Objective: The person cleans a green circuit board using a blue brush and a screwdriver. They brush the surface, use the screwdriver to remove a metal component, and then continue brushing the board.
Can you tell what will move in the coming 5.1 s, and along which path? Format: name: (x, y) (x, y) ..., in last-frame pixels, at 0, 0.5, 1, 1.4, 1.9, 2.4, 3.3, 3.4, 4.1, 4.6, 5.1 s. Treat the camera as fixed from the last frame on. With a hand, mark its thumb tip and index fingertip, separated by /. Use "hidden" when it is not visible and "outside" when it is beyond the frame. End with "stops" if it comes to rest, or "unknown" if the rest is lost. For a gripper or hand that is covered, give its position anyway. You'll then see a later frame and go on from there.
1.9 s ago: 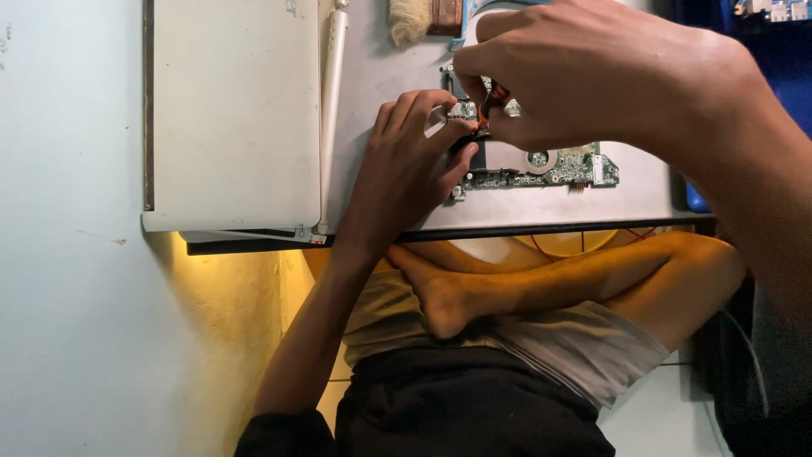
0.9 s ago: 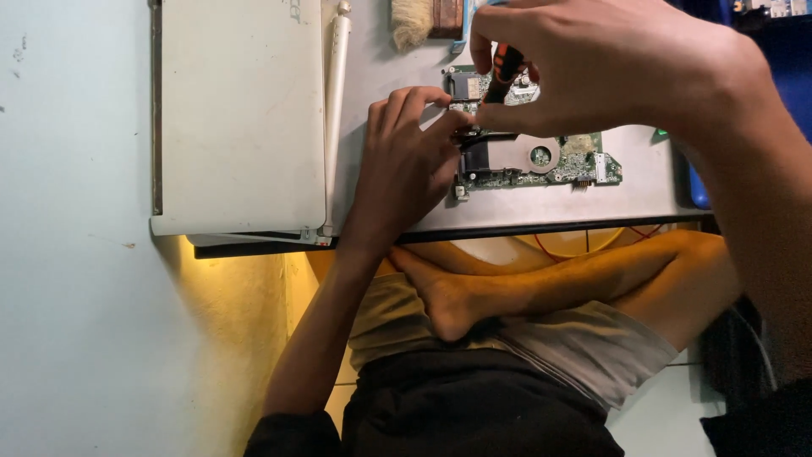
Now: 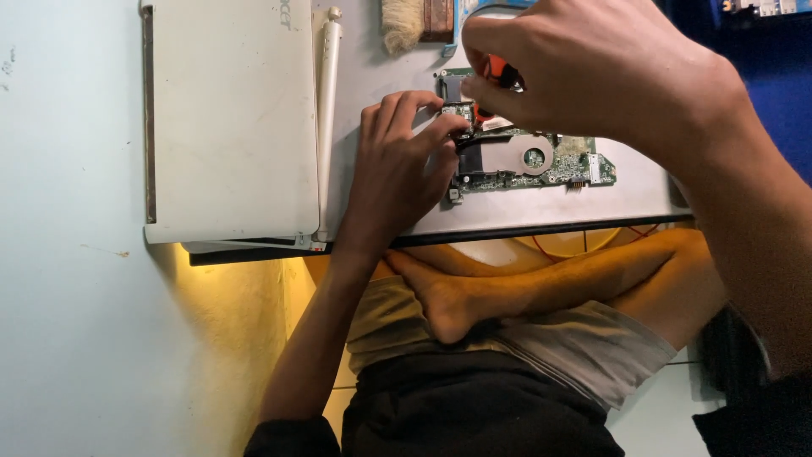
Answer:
orange and black screwdriver: (496, 76) (501, 61) (610, 17) (629, 16) (626, 15) (578, 109) (542, 155) (554, 150) (544, 160) (537, 141) (527, 143)
left hand: (440, 147)/(461, 119) (451, 142)/(460, 125) (477, 126)/(472, 123) (485, 47)/(480, 43) (488, 71)/(483, 69) (488, 187)/(499, 155) (483, 194)/(501, 165) (483, 197)/(500, 164) (484, 193)/(498, 170) (485, 201)/(501, 169) (486, 198)/(494, 168)
right hand: (462, 111)/(494, 66) (483, 78)/(505, 44) outside outside outside (573, 94)/(579, 89) (511, 143)/(545, 150) (509, 143)/(587, 142) (535, 166)/(556, 162) (488, 149)/(541, 107) (487, 180)/(510, 115)

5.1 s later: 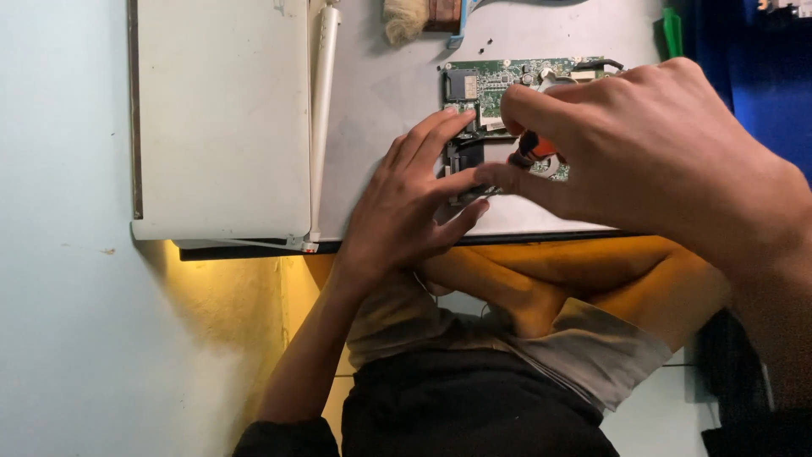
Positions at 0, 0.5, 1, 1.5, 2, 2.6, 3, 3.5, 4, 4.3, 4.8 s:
orange and black screwdriver: (533, 147) (535, 145) (532, 141) (532, 146) (555, 134) (625, 19) (599, 17) (571, 32) stops
metal heatsink plate: (504, 154) (504, 154) (504, 154) (504, 154) (504, 154) (504, 154) (504, 154) (504, 154) (504, 154) (516, 154) (507, 76)
left hand: (487, 201)/(497, 170) (486, 197)/(503, 164) (488, 197)/(500, 167) (489, 197)/(503, 164) (490, 196)/(499, 163) (519, 55)/(514, 49) (484, 35)/(484, 36) (495, 106)/(501, 59) (497, 174)/(501, 125) (502, 171)/(500, 132) (486, 120)/(489, 78)
right hand: (488, 185)/(516, 115) (506, 180)/(521, 123) (512, 181)/(511, 127) (524, 180)/(517, 122) (530, 159)/(538, 117) outside (600, 18)/(611, 1) (578, 33)/(585, 34) stops

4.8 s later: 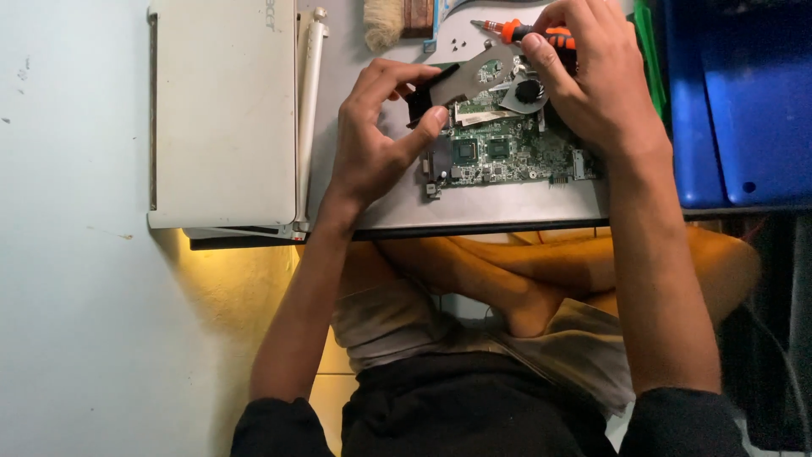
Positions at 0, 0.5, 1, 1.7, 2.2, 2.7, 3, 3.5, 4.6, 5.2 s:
metal heatsink plate: (464, 79) (496, 28) outside outside outside (548, 1) stops
small cooling fan: (525, 94) (525, 94) (525, 94) (525, 94) (525, 94) (526, 92) (524, 90) (541, 88) (535, 94) hidden
left hand: (440, 118)/(441, 80) outside/(468, 37) outside (464, 135)/(459, 136) (453, 118)/(453, 122) (451, 117)/(456, 112) (455, 120)/(458, 115) (460, 127)/(461, 121) (488, 168)/(456, 93) (493, 168)/(468, 86)
right hand: (528, 39)/(543, 37) (577, 11)/(545, 18) outside/(569, 25) outside/(607, 29) (569, 20)/outside (509, 119)/(523, 61) (519, 97)/(518, 44) (544, 102)/(550, 71) (530, 114)/(544, 123) (527, 116)/(545, 118)

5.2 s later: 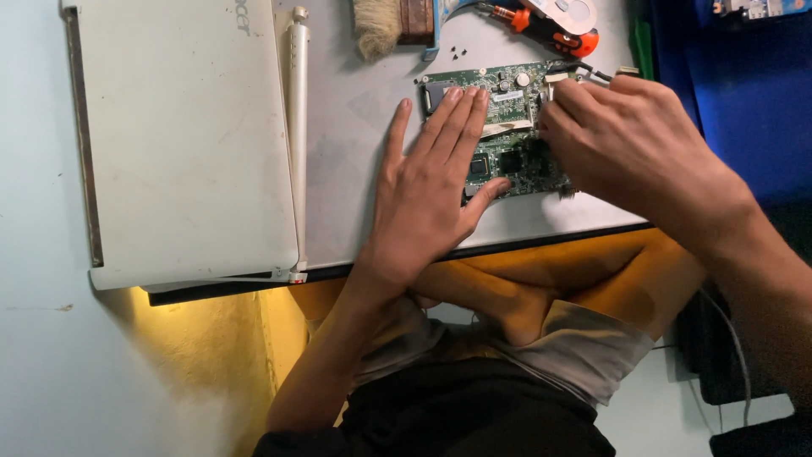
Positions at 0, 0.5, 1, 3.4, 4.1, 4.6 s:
left hand: (513, 181)/(488, 95) (514, 180)/(487, 94) (515, 179)/(485, 94) (471, 161)/(468, 118) (473, 161)/(469, 122) (468, 155)/(445, 103)
right hand: (546, 125)/(565, 127) (560, 121)/(571, 131) (565, 108)/(572, 132) unknown

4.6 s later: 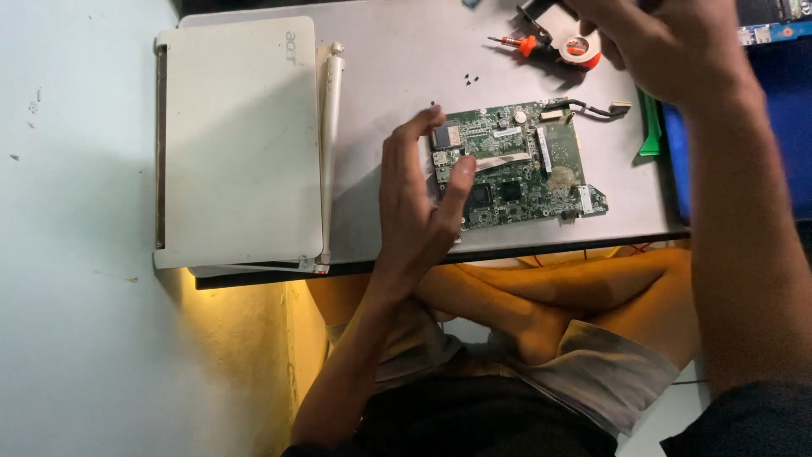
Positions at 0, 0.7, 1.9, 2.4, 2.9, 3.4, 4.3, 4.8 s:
blue-handled brush: hidden (590, 125) (672, 190) (641, 191) (635, 161) (599, 180) (655, 146) (577, 95)
left hand: (467, 167)/(449, 123) (481, 170)/(473, 111) (481, 240)/(487, 192) (480, 239)/(485, 191) (482, 237)/(510, 174) (486, 220)/(485, 143) (501, 229)/(485, 145) (502, 229)/(483, 144)
right hand: outside/(614, 47) (589, 160)/(609, 122) (696, 210)/(704, 178) (670, 215)/(690, 171) (657, 179)/(674, 148) (599, 195)/(634, 161) (627, 167)/(677, 138) (563, 116)/(600, 68)

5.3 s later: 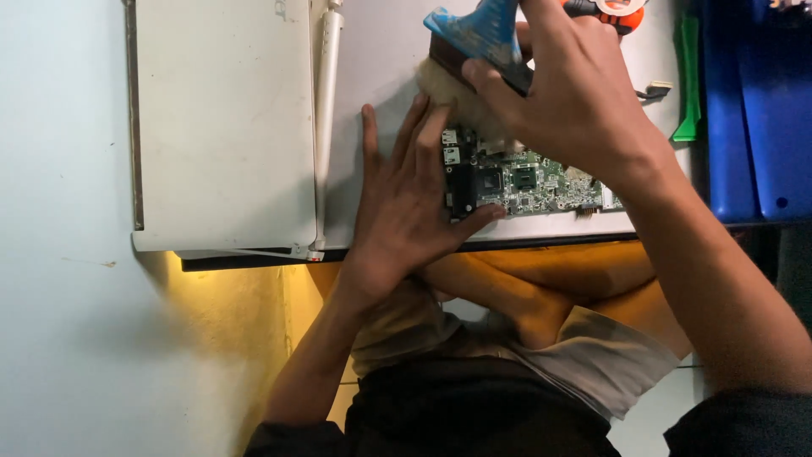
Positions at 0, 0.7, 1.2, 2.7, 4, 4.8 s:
blue-handled brush: (480, 48) (502, 153) (573, 142) (632, 83) (616, 147) (681, 118)
left hand: (510, 212)/(447, 111) (500, 215)/(459, 104) (512, 218)/(469, 105) (494, 202)/(478, 113) stops
right hand: (475, 79)/(504, 12) (497, 185)/(506, 134) (564, 189)/(568, 124) (630, 89)/(691, 27) (613, 154)/(661, 102) (650, 119)/(695, 97)

